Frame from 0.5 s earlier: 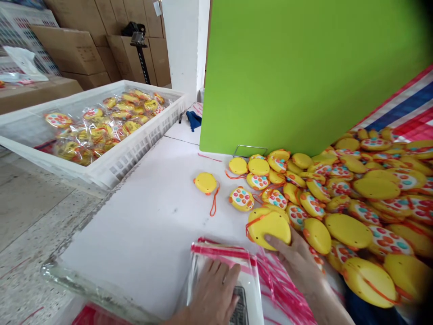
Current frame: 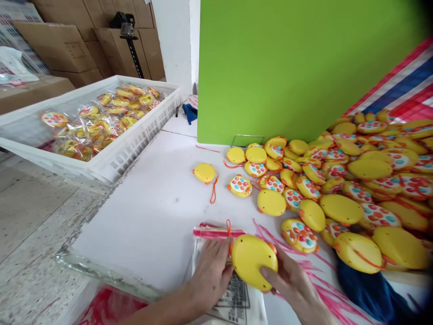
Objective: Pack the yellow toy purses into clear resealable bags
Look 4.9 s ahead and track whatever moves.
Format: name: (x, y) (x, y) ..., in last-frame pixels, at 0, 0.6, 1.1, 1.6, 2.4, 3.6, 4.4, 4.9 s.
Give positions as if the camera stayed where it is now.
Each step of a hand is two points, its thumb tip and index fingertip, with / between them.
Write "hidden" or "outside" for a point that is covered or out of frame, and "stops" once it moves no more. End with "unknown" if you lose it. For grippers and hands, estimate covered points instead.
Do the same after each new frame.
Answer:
yellow toy purse: (204, 172) (204, 172) (204, 172) (204, 172) (204, 172) (204, 172) (217, 195) (245, 229)
yellow toy purse: (254, 262) (233, 248) (227, 271) (215, 295) (221, 298) hidden hidden hidden
clear resealable bag: (229, 284) (227, 279) (225, 278) (218, 286) (218, 286) hidden hidden hidden
clear resealable bag: hidden hidden hidden hidden hidden (201, 262) (219, 264) (225, 265)
left hand: (227, 264)/(234, 245) (230, 269)/(229, 274) (213, 240)/(215, 249) (217, 250)/(219, 264) (209, 248)/(210, 252) (145, 199)/(148, 188) unknown
right hand: (262, 264)/(260, 248) (247, 264)/(241, 242) (240, 272)/(236, 274) (220, 248)/(214, 250) (269, 277)/(269, 274) unknown

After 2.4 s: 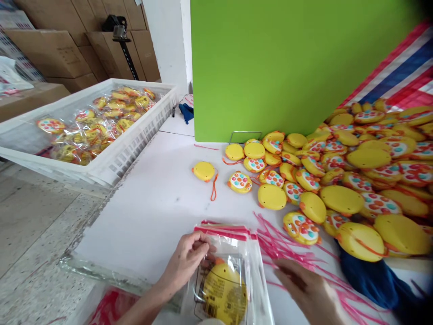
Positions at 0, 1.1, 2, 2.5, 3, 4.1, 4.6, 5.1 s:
yellow toy purse: (204, 171) (204, 171) (217, 192) (246, 225) (249, 241) (224, 292) (231, 290) (233, 294)
clear resealable bag: hidden (202, 257) (221, 260) (228, 261) (228, 274) (219, 285) (226, 281) (230, 285)
left hand: (212, 245)/(213, 249) (144, 199)/(146, 188) unknown

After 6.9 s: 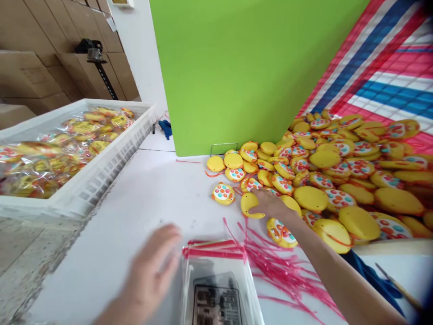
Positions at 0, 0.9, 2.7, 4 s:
yellow toy purse: (251, 205) (233, 268) (217, 318) outside
clear resealable bag: (216, 291) (224, 300) (213, 315) (217, 320)
left hand: (190, 268)/(193, 253) (220, 290)/(227, 265) (203, 268)/(202, 279) (206, 277)/(209, 286)
right hand: (251, 208)/(250, 193) (248, 265)/(244, 247) (234, 295)/(225, 298) (308, 302)/(312, 308)

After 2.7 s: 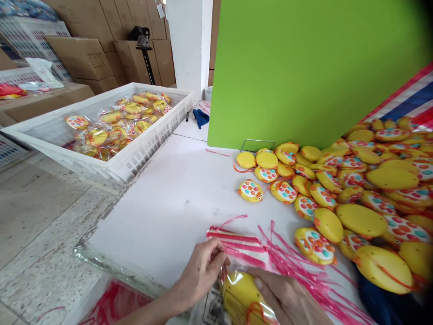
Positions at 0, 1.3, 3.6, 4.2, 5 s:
yellow toy purse: (245, 298) (246, 313) hidden hidden hidden
yellow toy purse: (315, 246) (315, 246) (310, 230) (258, 223) (263, 245)
clear resealable bag: hidden hidden (238, 265) (238, 265) (241, 284)
left hand: (229, 252)/(226, 261) (230, 261)/(232, 270) (292, 286)/(288, 257) (250, 226)/(252, 206) (241, 276)/(243, 272)
right hand: (258, 286)/(246, 285) outside (310, 225)/(312, 212) (266, 227)/(262, 204) (273, 244)/(268, 231)

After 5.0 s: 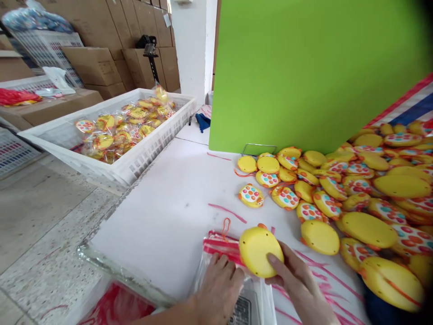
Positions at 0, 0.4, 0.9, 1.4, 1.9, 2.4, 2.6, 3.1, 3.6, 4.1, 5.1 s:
yellow toy purse: (261, 252) (252, 257) (239, 264) (242, 275) (245, 276) (239, 297) (239, 301) (242, 299) (243, 306) (233, 295) hidden
clear resealable bag: (238, 291) (233, 297) (236, 300) (233, 288) (236, 283) (231, 290) (230, 294) (234, 292) (238, 300) (229, 294) hidden
left hand: (239, 283)/(240, 279) (231, 283)/(240, 271) (240, 286)/(236, 287) (219, 246)/(218, 254) (226, 249)/(228, 256) (234, 259)/(238, 266) (235, 258)/(236, 268) (226, 252)/(226, 260) (229, 260)/(228, 267) (213, 248)/(212, 252) (210, 241)/(215, 221)

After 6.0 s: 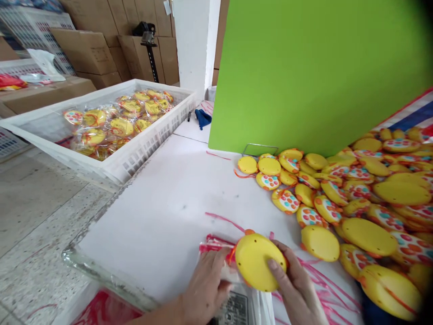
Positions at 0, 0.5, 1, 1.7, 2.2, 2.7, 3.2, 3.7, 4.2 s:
yellow toy purse: (260, 262) (258, 255) (248, 275) outside (241, 322) outside (242, 323) outside hidden
clear resealable bag: (237, 296) (236, 302) (228, 307) (226, 313) (236, 309) (234, 312) (232, 309) (231, 315) hidden
left hand: (227, 285)/(231, 254) (232, 282)/(237, 283) (215, 267)/(218, 266) (223, 275)/(227, 286) (219, 269)/(225, 276) (224, 268)/(221, 274) (219, 268)/(216, 272) (214, 280)/(208, 277) (187, 233)/(190, 221)
right hand: (266, 258)/(266, 243) (267, 261)/(262, 242) (261, 279)/(255, 256) (232, 270)/(227, 277) unknown

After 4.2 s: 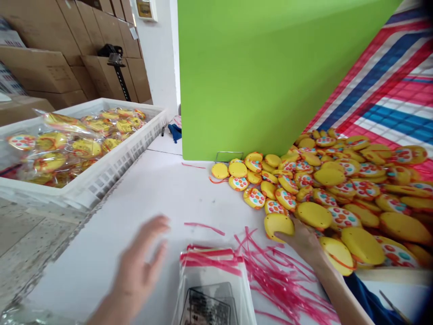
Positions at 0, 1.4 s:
yellow toy purse: (279, 227) (236, 288)
left hand: (161, 245)/(164, 232) (212, 285)/(217, 286)
right hand: (279, 229)/(286, 220) (252, 287)/(245, 265)

